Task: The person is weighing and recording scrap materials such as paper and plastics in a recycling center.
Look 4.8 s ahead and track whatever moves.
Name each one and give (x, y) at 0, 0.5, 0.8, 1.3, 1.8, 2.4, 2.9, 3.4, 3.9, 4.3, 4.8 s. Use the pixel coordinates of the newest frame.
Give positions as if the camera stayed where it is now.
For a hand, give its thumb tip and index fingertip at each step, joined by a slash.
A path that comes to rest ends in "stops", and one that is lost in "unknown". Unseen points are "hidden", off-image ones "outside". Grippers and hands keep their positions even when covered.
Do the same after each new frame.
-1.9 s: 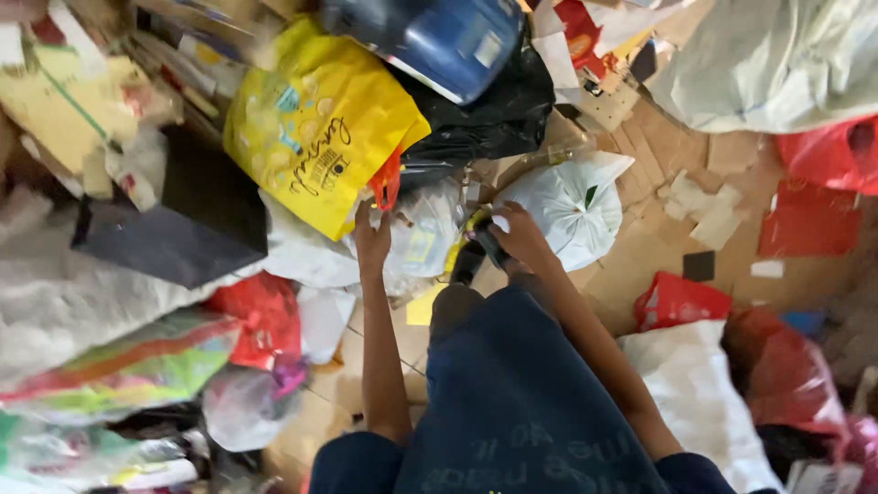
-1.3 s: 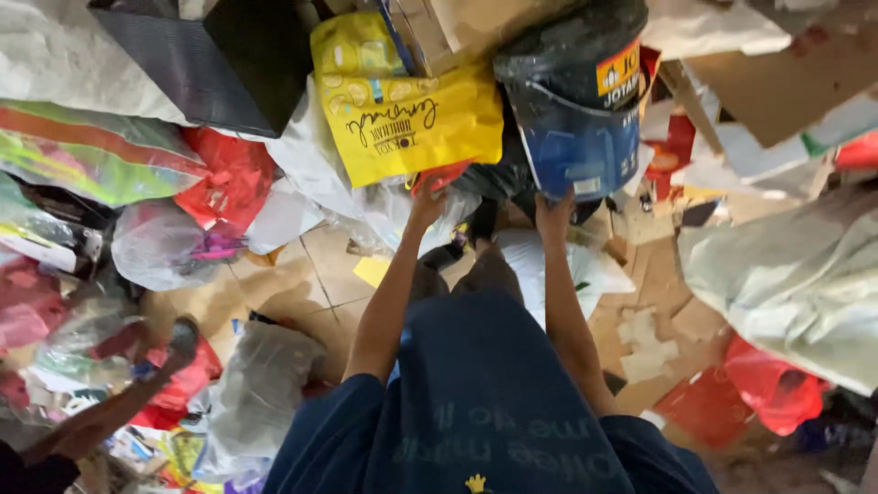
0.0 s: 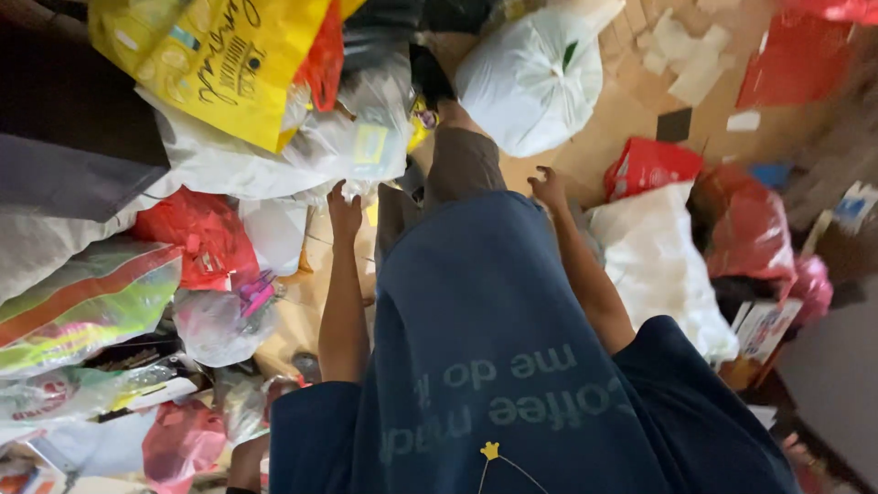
left hand: (358, 195)/(342, 176) (383, 237)/(376, 225) (418, 215)/(411, 205) (521, 168)/(513, 157) (547, 154)/(535, 147) (554, 68)/(549, 60) (541, 95)/(533, 87) (561, 5)/outside outside outside outside
right hand: (528, 177)/(539, 164) (526, 271)/(538, 258) (552, 282)/(560, 271) (636, 250)/(632, 245) (621, 241)/(614, 237) (710, 152)/(704, 148) (704, 133)/(694, 134) outside outside outside outside

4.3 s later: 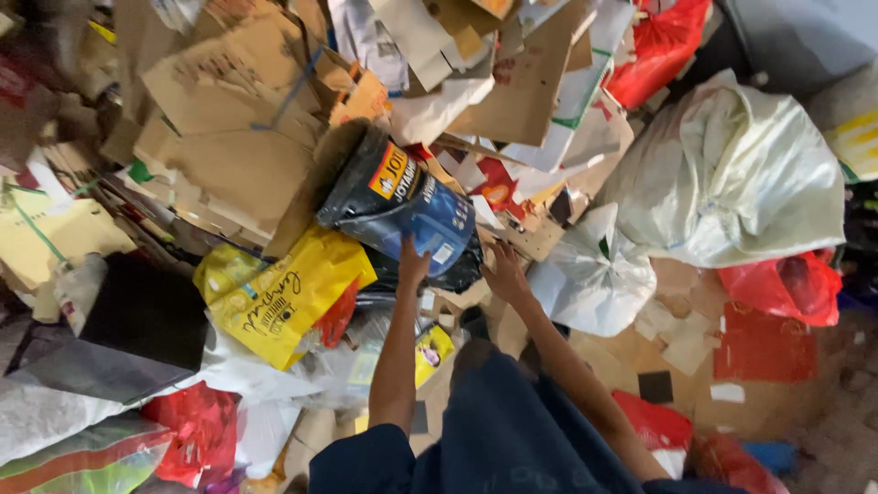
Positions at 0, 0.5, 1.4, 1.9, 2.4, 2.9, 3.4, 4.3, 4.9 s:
left hand: (429, 246)/(409, 225) (449, 260)/(428, 240) (453, 297)/(424, 285) (504, 340)/(470, 330) (512, 413)/(478, 423) outside outside outside outside
right hand: (481, 267)/(488, 242) (468, 263)/(473, 237) (464, 272)/(460, 245) (504, 296)/(496, 271) (546, 341)/(532, 318) (507, 422)/(488, 406) (510, 400)/(494, 383) (342, 395)/(329, 379) (315, 451)/(314, 429)

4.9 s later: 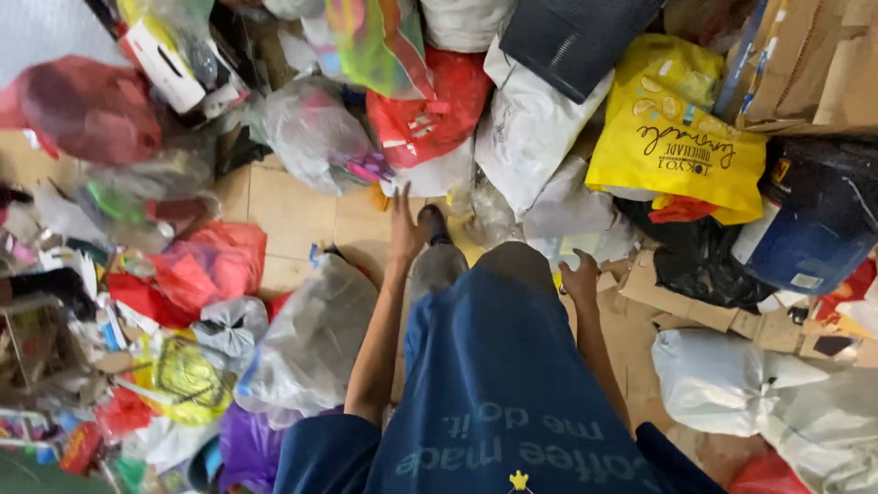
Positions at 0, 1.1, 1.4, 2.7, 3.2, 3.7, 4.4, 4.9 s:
left hand: (428, 213)/(408, 181) (373, 199)/(348, 169) (332, 188)/(305, 160) (325, 200)/(316, 173) (357, 198)/(354, 167) (494, 262)/(505, 236) (651, 406)/(681, 405) (723, 411)/(744, 404)
right hand: (560, 260)/(575, 247) (539, 211)/(552, 195) (493, 204)/(507, 189) (478, 241)/(495, 228) (497, 261)/(519, 250) (548, 378)/(571, 379) (655, 444)/(676, 456) (734, 440)/(749, 446)

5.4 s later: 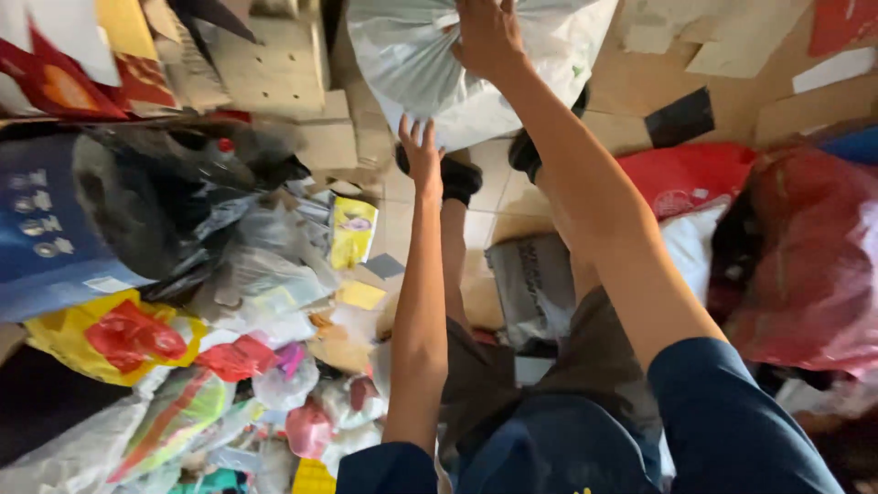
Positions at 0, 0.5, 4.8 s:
tied white plastic bag: (473, 62) (505, 56) (605, 430)
left hand: (433, 122)/(406, 114) (438, 173)/(445, 179) outside
right hand: (456, 40)/outside (517, 172)/(506, 142) unknown

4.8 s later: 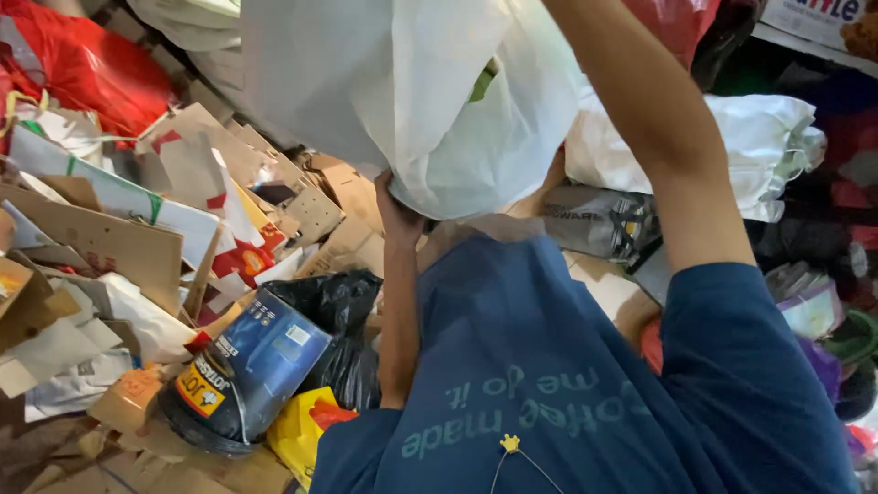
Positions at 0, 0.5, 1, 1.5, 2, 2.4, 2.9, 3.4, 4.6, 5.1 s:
tied white plastic bag: (412, 96) (475, 184) (346, 272) (256, 475) outside outside outside outside (828, 330) (862, 354)
left hand: (386, 173)/(410, 157) (420, 260)/(440, 239) (383, 347)/(390, 325) (377, 439)/(368, 415) (398, 488)/(387, 468) (422, 466)/(409, 464) (460, 395)/(438, 388) (580, 359)/(542, 365) (746, 271)/(713, 285) (784, 285)/(755, 279)

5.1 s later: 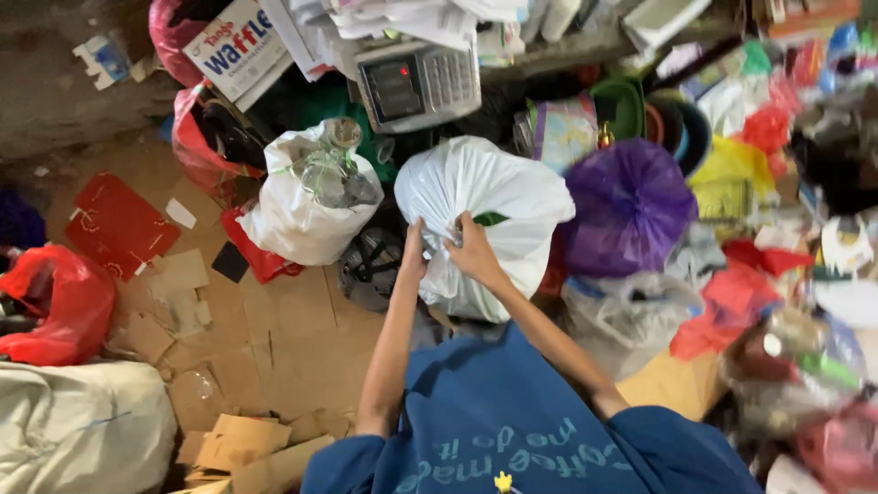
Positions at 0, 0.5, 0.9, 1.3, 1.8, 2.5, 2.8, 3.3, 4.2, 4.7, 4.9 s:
tied white plastic bag: (480, 222) (472, 211) (484, 214) (473, 212) (464, 206) (464, 195) (464, 195) (464, 195) (464, 195) (470, 189) (472, 192)
left hand: (418, 220)/(423, 221) (458, 206)/(444, 210) (474, 228)/(457, 218) (455, 224)/(437, 215) (450, 220)/(430, 209) (427, 164)/(414, 146) (414, 141)/(396, 110) (425, 153)/(405, 136) (424, 165)/(408, 156) (426, 162)/(411, 156) (432, 161)/(415, 152)
right hand: (444, 242)/(458, 227) (462, 213)/(470, 205) (483, 222)/(487, 217) (487, 231)/(492, 223) (485, 222)/(490, 211) (466, 101)/(482, 57) (453, 98)/(456, 58) (449, 111)/(455, 65) (445, 120)/(449, 71) (482, 191)/(498, 178) (465, 213)/(480, 202)

